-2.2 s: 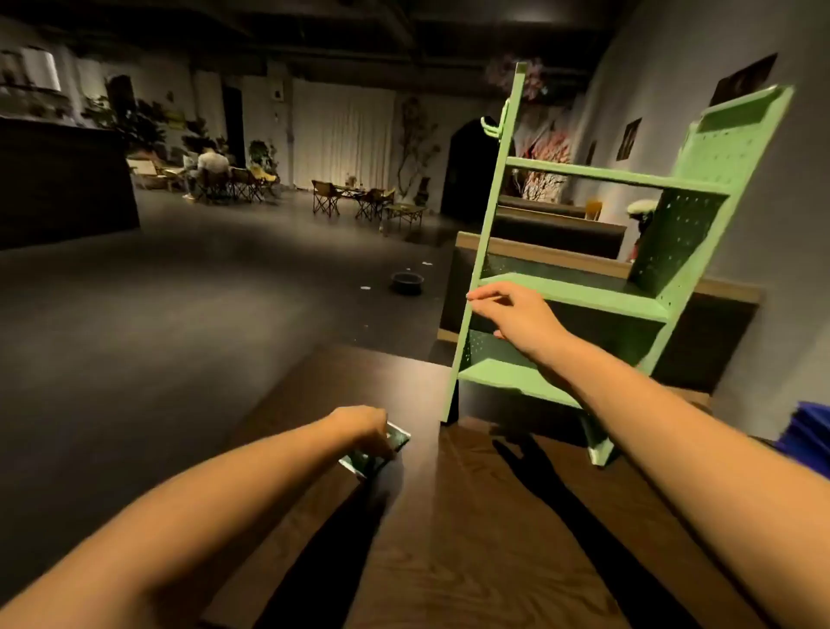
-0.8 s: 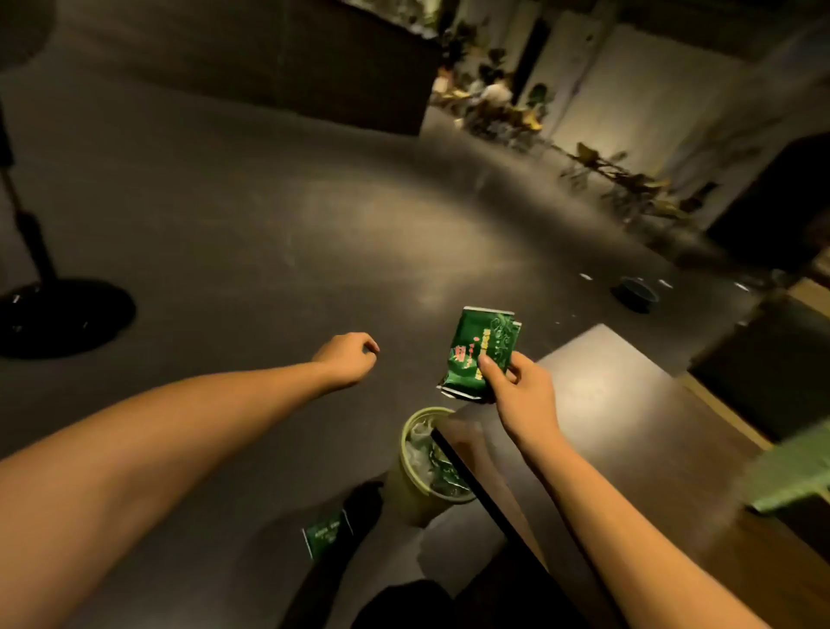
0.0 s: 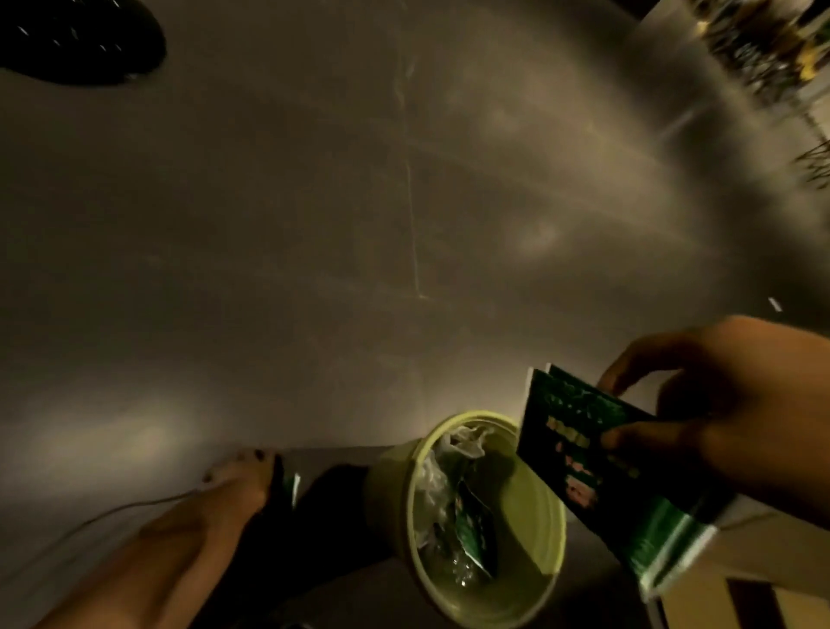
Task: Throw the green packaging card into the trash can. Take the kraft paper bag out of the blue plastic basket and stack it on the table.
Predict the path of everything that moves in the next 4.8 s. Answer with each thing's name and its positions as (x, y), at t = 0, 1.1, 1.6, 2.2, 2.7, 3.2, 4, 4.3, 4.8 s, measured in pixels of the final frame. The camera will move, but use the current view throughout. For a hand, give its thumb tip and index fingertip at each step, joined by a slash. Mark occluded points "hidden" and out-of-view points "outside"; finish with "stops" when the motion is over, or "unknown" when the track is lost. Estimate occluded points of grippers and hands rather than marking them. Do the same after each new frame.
green packaging cards: (616, 477) (529, 576) (529, 576) hidden hidden hidden hidden hidden hidden
green packaging card: (284, 488) (480, 541) (470, 585) hidden hidden hidden hidden hidden hidden
left hand: (272, 479)/(269, 457) (483, 520)/(462, 520) (541, 463)/(536, 441) unknown
right hand: (571, 449)/(586, 407) (676, 525)/(657, 480) (707, 348)/(709, 331) unknown

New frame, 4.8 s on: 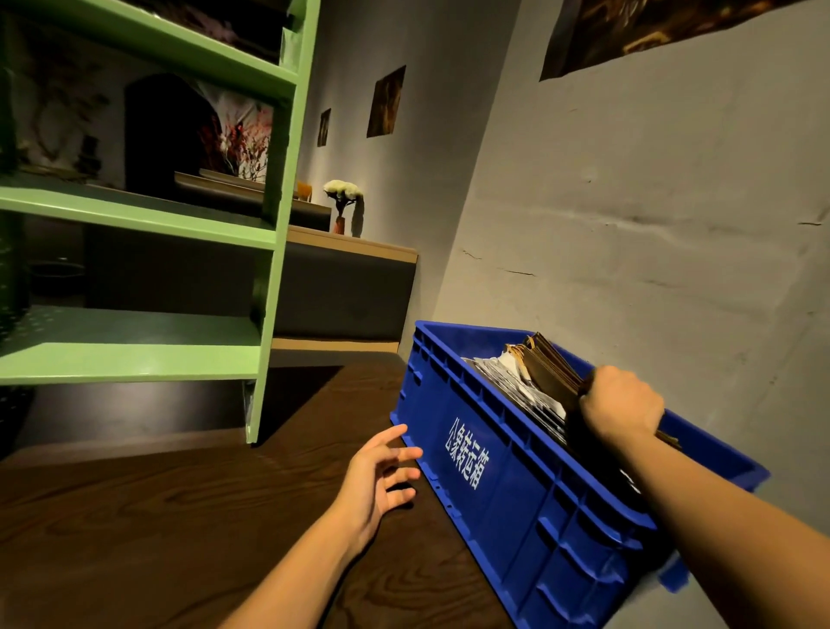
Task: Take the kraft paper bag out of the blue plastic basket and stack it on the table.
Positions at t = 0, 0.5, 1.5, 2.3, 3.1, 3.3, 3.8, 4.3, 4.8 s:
kraft paper bags: (560, 379) (583, 331) (347, 386) (333, 492) (353, 521) (352, 530) (370, 513) stops
kraft paper bags: hidden hidden hidden hidden (582, 385) (577, 388) (589, 390) (583, 386) (588, 348)
left hand: (403, 455)/(412, 431) (393, 464)/(399, 436) (267, 444)/(270, 413) (289, 458)/(314, 449) (303, 506)/(316, 477) (304, 507)/(313, 479) (329, 488)/(308, 443) (331, 491)/(307, 436) (324, 497)/(300, 440)
right hand: (596, 396)/(598, 396) (622, 341)/(627, 345) (484, 314)/(490, 315) (404, 441)/(411, 418) (620, 400)/(628, 419) (625, 401)/(628, 400) (630, 415)/(629, 420) (604, 397)/(623, 412) (635, 368)/(639, 363)

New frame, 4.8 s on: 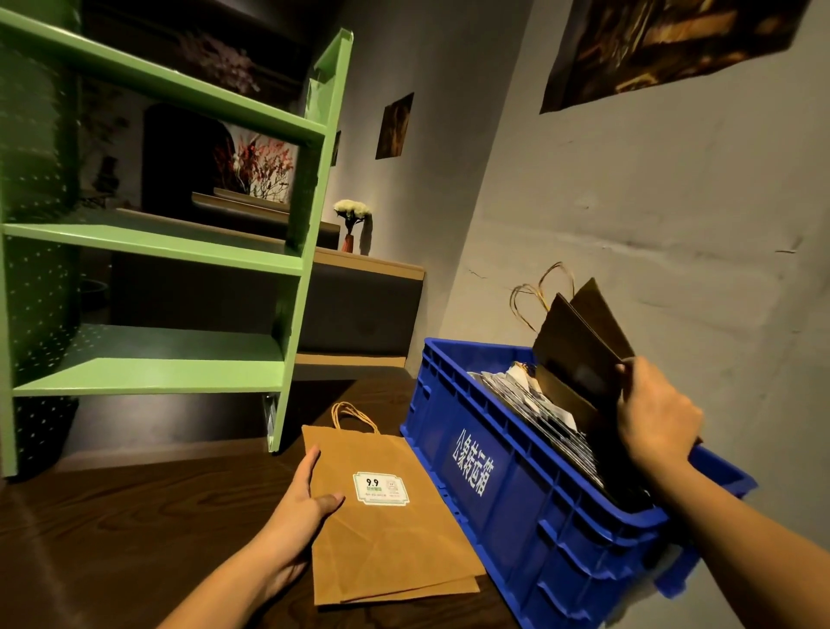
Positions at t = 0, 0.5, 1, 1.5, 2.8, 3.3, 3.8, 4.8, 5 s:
kraft paper bags: (386, 515) (385, 508) (336, 511) (387, 567) hidden hidden hidden hidden hidden
kraft paper bags: (586, 363) (568, 265) (420, 401) (456, 362) (379, 500) (380, 501) (383, 501) (380, 504) (379, 506)
kraft paper bags: hidden hidden hidden hidden (573, 394) (575, 396) (577, 389) (578, 364) (565, 330)
left hand: (343, 499)/(319, 446) (337, 491)/(341, 464) (323, 455)/(335, 454) (341, 472)/(334, 458) (335, 499)/(346, 470) (335, 499)/(345, 470) (338, 503)/(349, 475) (336, 498)/(339, 473) (336, 500)/(341, 474)
right hand: (629, 381)/(633, 377) (650, 270)/(651, 267) (496, 349)/(494, 359) (529, 325)/(524, 330) (604, 409)/(607, 425) (619, 429)/(617, 434) (599, 409)/(614, 435) (610, 374)/(622, 391) (608, 359)/(619, 373)

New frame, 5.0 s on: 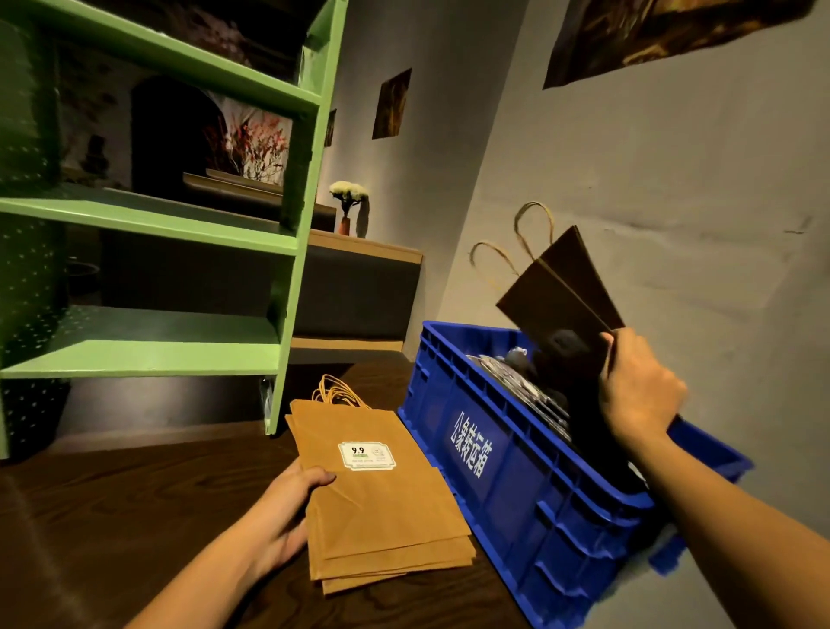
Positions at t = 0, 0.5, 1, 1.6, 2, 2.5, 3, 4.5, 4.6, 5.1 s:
kraft paper bags: (379, 488) (379, 478) (380, 528) hidden hidden hidden hidden hidden hidden hidden
kraft paper bags: (568, 311) (457, 260) (415, 366) (353, 470) (348, 473) (365, 476) (373, 473) (376, 477) (375, 475) (372, 471)
kraft paper bags: hidden hidden hidden (604, 410) (604, 410) (580, 396) (559, 385) (570, 346) (565, 328) (524, 234)
left hand: (335, 482)/(341, 456) (336, 469)/(336, 442) (327, 466)/(324, 451) (289, 475)/(301, 464) (334, 477)/(315, 441) (330, 485)/(322, 443) (313, 477)/(325, 438) (316, 478)/(331, 437) (317, 478)/(332, 437) (319, 473)/(312, 427)
right hand: (612, 340)/(622, 355) (547, 245)/(545, 284) (486, 336)/(481, 341) (386, 441)/(400, 430) (370, 478)/(399, 466) (549, 332)/(545, 332) (582, 416)/(589, 421) (603, 376)/(613, 371) (613, 361)/(617, 359) (616, 234)/(619, 231)

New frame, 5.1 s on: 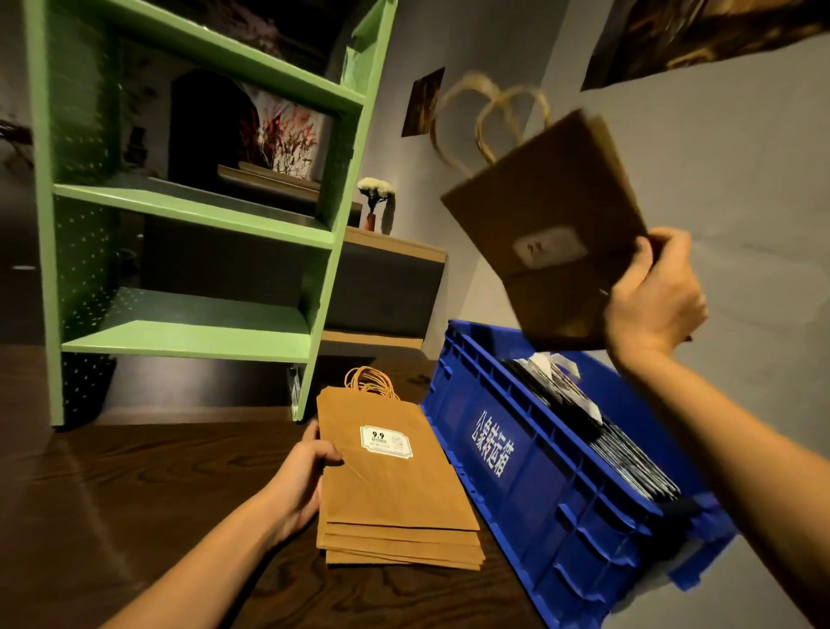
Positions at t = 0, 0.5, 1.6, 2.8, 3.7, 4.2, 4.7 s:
kraft paper bags: (393, 464) (399, 548) hidden hidden hidden hidden hidden
kraft paper bags: (560, 240) (396, 408) (381, 480) (329, 395) (244, 442) (175, 378) (199, 327)
left hand: (343, 461)/(336, 418) (333, 423)/(358, 430) (361, 456)/(347, 421) (259, 435)/(249, 405) (183, 409)/(181, 355) (62, 369)/(84, 359) (124, 381)/(83, 332)
right hand: (653, 244)/(656, 241) (481, 364)/(475, 381) (438, 467)/(463, 456) (356, 445)/(385, 421) (287, 498)/(312, 450) (246, 403)/(252, 377) (278, 331)/(281, 346)

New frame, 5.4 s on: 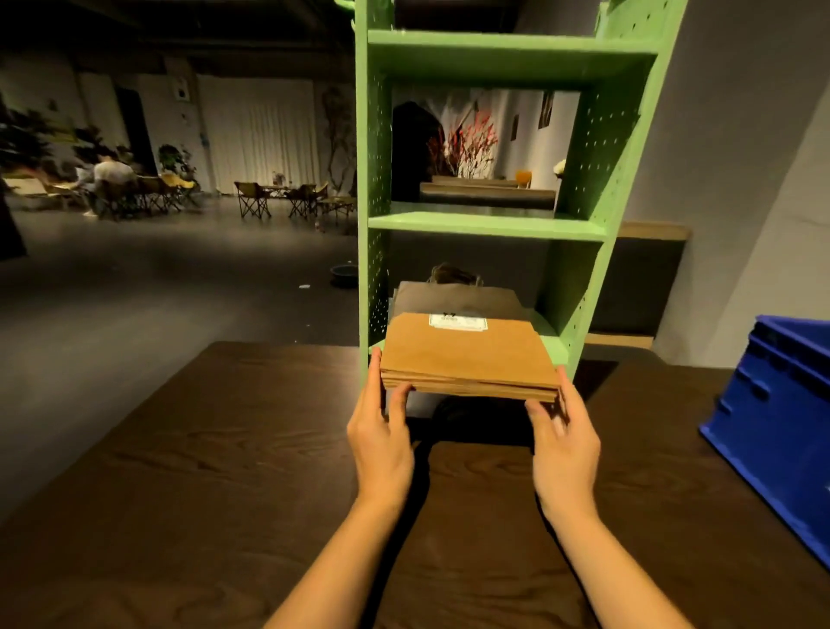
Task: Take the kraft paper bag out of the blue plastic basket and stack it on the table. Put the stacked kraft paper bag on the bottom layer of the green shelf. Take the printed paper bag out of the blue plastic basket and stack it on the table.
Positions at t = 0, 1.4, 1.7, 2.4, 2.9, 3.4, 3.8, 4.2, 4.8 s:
white and purple printed paper bags: hidden hidden hidden outside outside outside outside (824, 385) (731, 468)
left hand: (399, 388)/(373, 352) (692, 503)/(679, 473) (686, 503)/(673, 470) (687, 503)/(672, 468) (694, 503)/(681, 467) (685, 504)/(676, 469) (676, 497)/(668, 463) (646, 435)/(672, 435) (671, 472)/(671, 440)

